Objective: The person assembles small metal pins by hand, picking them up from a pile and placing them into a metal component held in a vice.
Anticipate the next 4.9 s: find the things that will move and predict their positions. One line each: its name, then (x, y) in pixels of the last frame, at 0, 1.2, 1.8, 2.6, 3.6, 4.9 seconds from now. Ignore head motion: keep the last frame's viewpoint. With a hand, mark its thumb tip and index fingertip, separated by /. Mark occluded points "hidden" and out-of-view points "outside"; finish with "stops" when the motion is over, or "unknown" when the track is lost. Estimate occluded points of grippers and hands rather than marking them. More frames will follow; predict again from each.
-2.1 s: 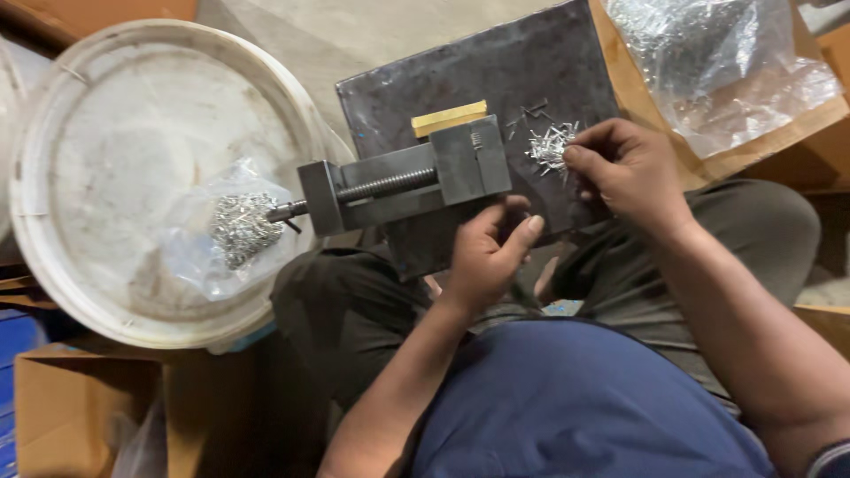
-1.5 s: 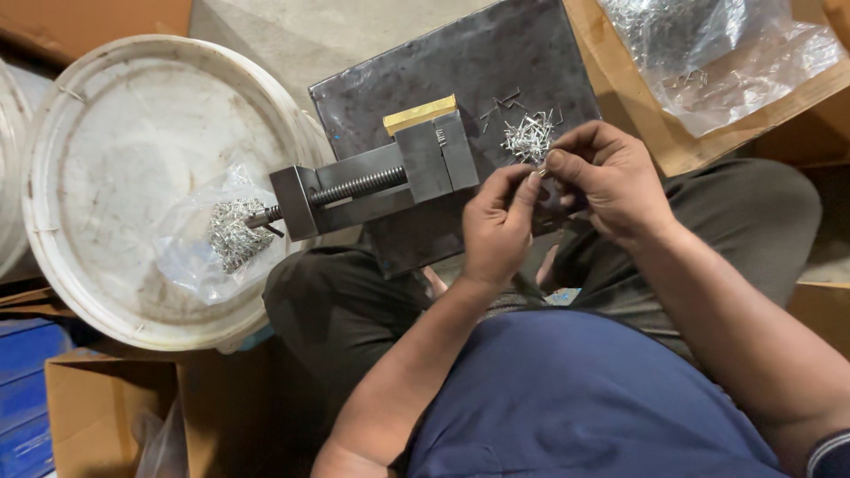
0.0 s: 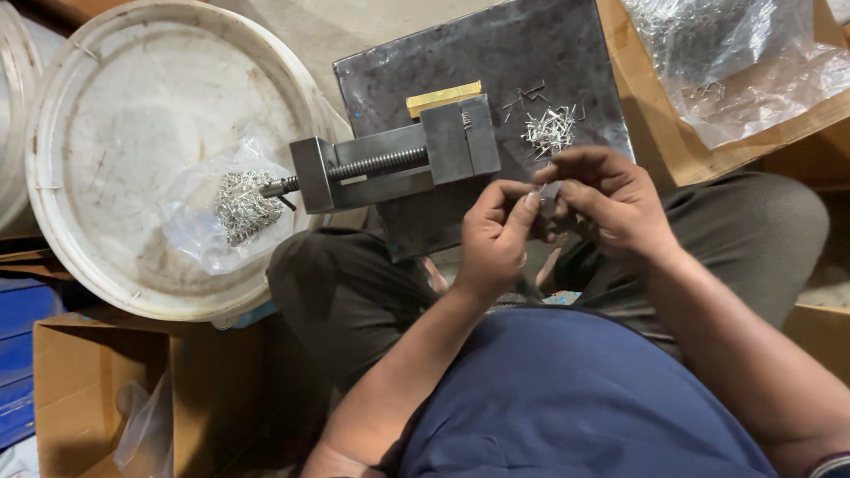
small bunch of metal pins: (545, 193) (487, 193) (484, 201) (480, 204) (468, 206) hidden
small metal pin: hidden (476, 124) (475, 132) (466, 122) (456, 124) hidden
left hand: (534, 198)/(539, 199) (473, 195)/(483, 199) (471, 203)/(481, 207) (467, 204)/(479, 210) (457, 210)/(471, 209) (450, 208)/(464, 209)
right hand: (568, 189)/(559, 161) (489, 126)/(489, 115) (487, 131)/(489, 124) (476, 123)/(482, 119) (485, 215)/(480, 203) (449, 122)/(444, 117)

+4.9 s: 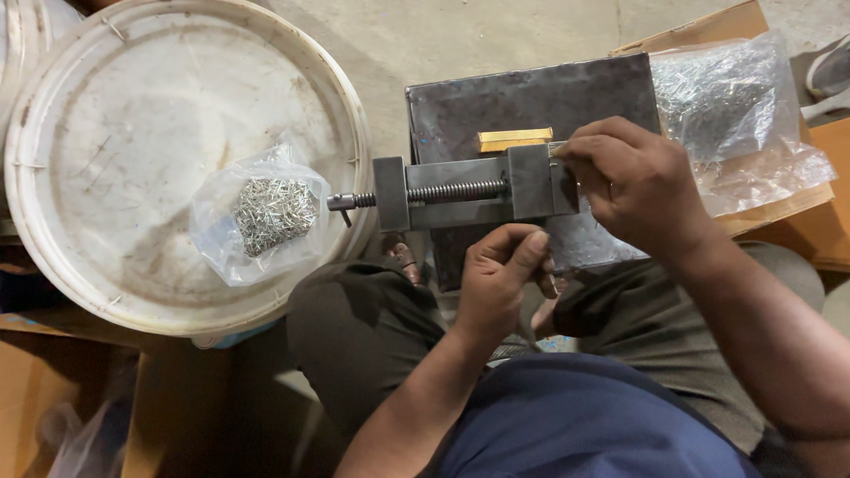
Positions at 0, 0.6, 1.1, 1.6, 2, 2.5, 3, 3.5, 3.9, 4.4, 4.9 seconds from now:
small metal pin: hidden hidden hidden hidden hidden hidden hidden hidden (628, 210) (626, 233) (572, 265)
left hand: (539, 240)/(549, 244) (522, 240)/(540, 246) (523, 244)/(543, 247) (530, 251)/(562, 257) (522, 248)/(542, 250) (520, 245)/(538, 251) (521, 239)/(535, 240) (530, 242)/(538, 243) (556, 257)/(559, 251) (572, 263)/(573, 244) (556, 260)/(563, 279)
right hand: (565, 156)/(562, 149) (549, 162)/(551, 154) (539, 264)/(547, 248) (560, 264)/(559, 250) (550, 266)/(561, 251) (550, 251)/(553, 242) (555, 168)/(558, 157) (629, 166)/(630, 162) (634, 219)/(636, 205) (631, 231)/(623, 235) (586, 271)/(583, 261)

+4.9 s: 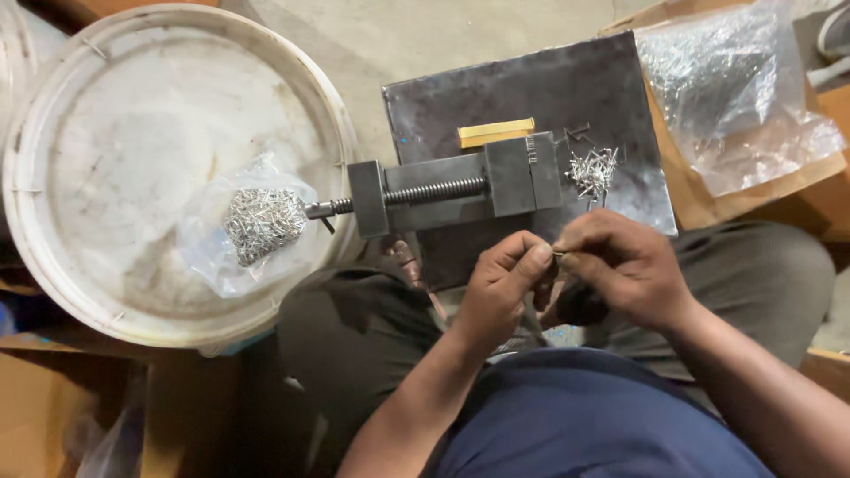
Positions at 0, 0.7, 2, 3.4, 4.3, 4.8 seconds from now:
small metal pin: (558, 254) (529, 150) hidden hidden hidden hidden
left hand: (541, 250)/(550, 268) (528, 237)/(532, 237) (543, 248)/(543, 246) (568, 251)/(565, 258) (548, 241)/(550, 237) (551, 239)/(554, 237)
right hand: (573, 259)/(569, 249) (541, 151)/(544, 144) (613, 210)/(618, 198) (576, 246)/(586, 238) (549, 154)/(553, 143) (552, 154)/(553, 139)

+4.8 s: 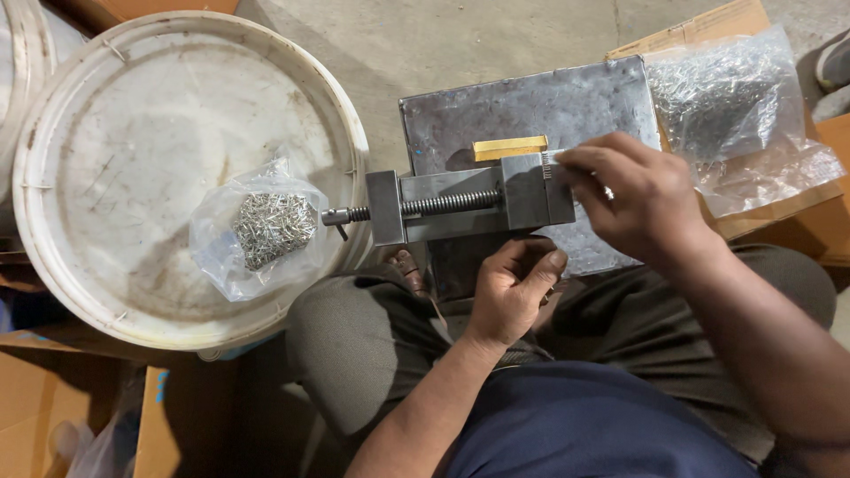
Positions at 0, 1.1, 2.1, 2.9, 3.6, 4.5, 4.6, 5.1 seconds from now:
small metal pin: hidden (637, 204) (649, 225) (626, 260) (663, 204) (580, 272) (571, 274) (576, 282)
left hand: (560, 257)/(563, 255) (590, 270)/(578, 264) (672, 232)/(667, 222) (656, 237)/(651, 237) (623, 218)/(626, 215) (585, 290)/(583, 276) (579, 294)/(577, 281) (574, 289)/(571, 287)
right hand: (564, 175)/(566, 162) (641, 210)/(646, 202) (645, 231)/(634, 228) (612, 267)/(614, 258) (675, 214)/(667, 202) (593, 285)/(593, 268) (589, 286)/(584, 270) (591, 279)/(600, 267)

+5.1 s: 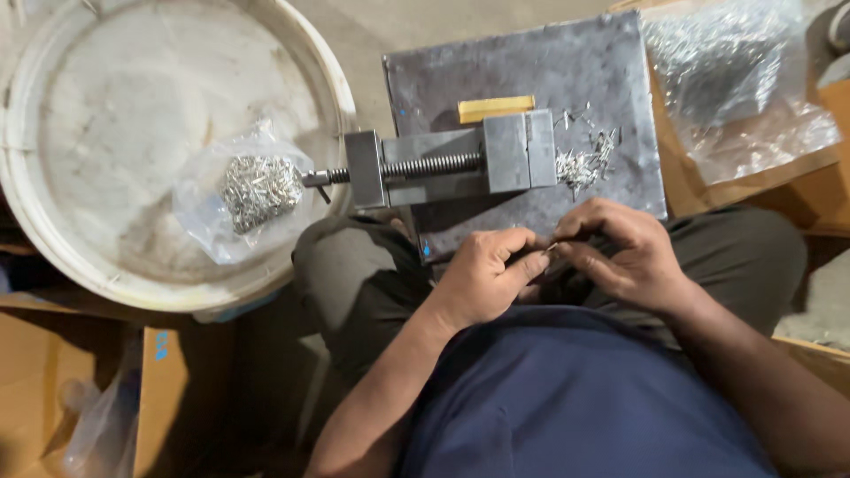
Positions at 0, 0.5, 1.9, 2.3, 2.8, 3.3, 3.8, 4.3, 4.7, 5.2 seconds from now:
small metal pin: (550, 248) (533, 138) hidden hidden hidden hidden hidden hidden hidden hidden
small metal pin: hidden hidden (575, 115) (582, 207) (558, 204) (534, 137) (529, 135) hidden hidden hidden
small metal pin: hidden hidden hidden hidden hidden hidden hidden hidden (564, 112) (589, 165)
left hand: (547, 255)/(546, 254) (535, 244)/(530, 231) (534, 238)/(530, 232) (578, 242)/(571, 237) (545, 239)/(535, 221) (535, 239)/(529, 224) (537, 241)/(530, 224) (534, 237)/(526, 225) (537, 237)/(530, 229) (567, 232)/(558, 218)
right hand: (565, 246)/(573, 234) (547, 144)/(549, 133) (586, 119)/(591, 109) (584, 210)/(593, 206) (567, 207)/(568, 195) (549, 145)/(548, 135) (544, 149)/(542, 134) (591, 108)/(593, 97) (570, 116)/(574, 108) (593, 167)/(603, 166)

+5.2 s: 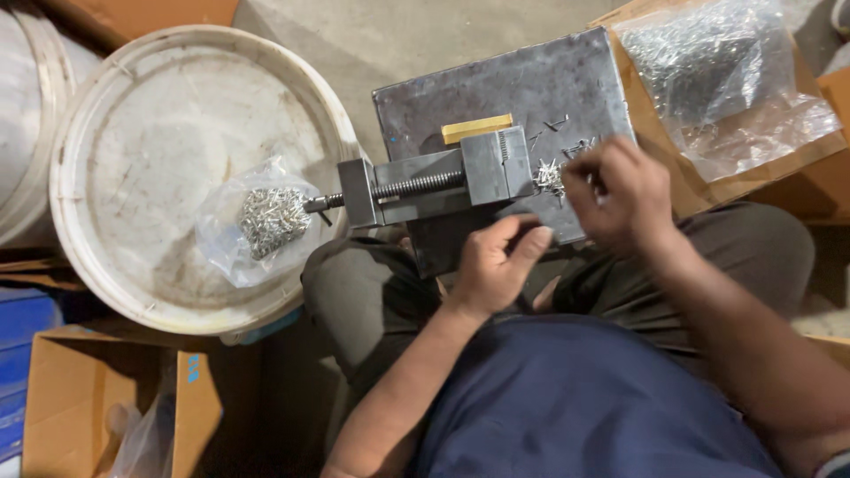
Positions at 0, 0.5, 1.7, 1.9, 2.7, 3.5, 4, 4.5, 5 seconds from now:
small metal pin: (563, 170) (538, 240) (506, 170) hidden hidden hidden hidden hidden hidden
small metal pin: hidden hidden hidden hidden hidden (583, 170) (557, 201) (538, 237) (540, 249)
left hand: (547, 234)/(539, 222) (536, 247)/(536, 256) (519, 242)/(525, 231) (517, 243)/(519, 232) (534, 245)/(529, 238) (543, 242)/(534, 232) (545, 240)/(533, 227) (550, 249)/(545, 240) (535, 245)/(544, 256)
right hand: (567, 171)/(576, 169) (550, 248)/(551, 240) (513, 180)/(518, 169) (564, 156)/(564, 145) (573, 162)/(580, 158) (588, 174)/(597, 169) (566, 204)/(574, 195) (556, 247)/(548, 235) (544, 258)/(554, 247)

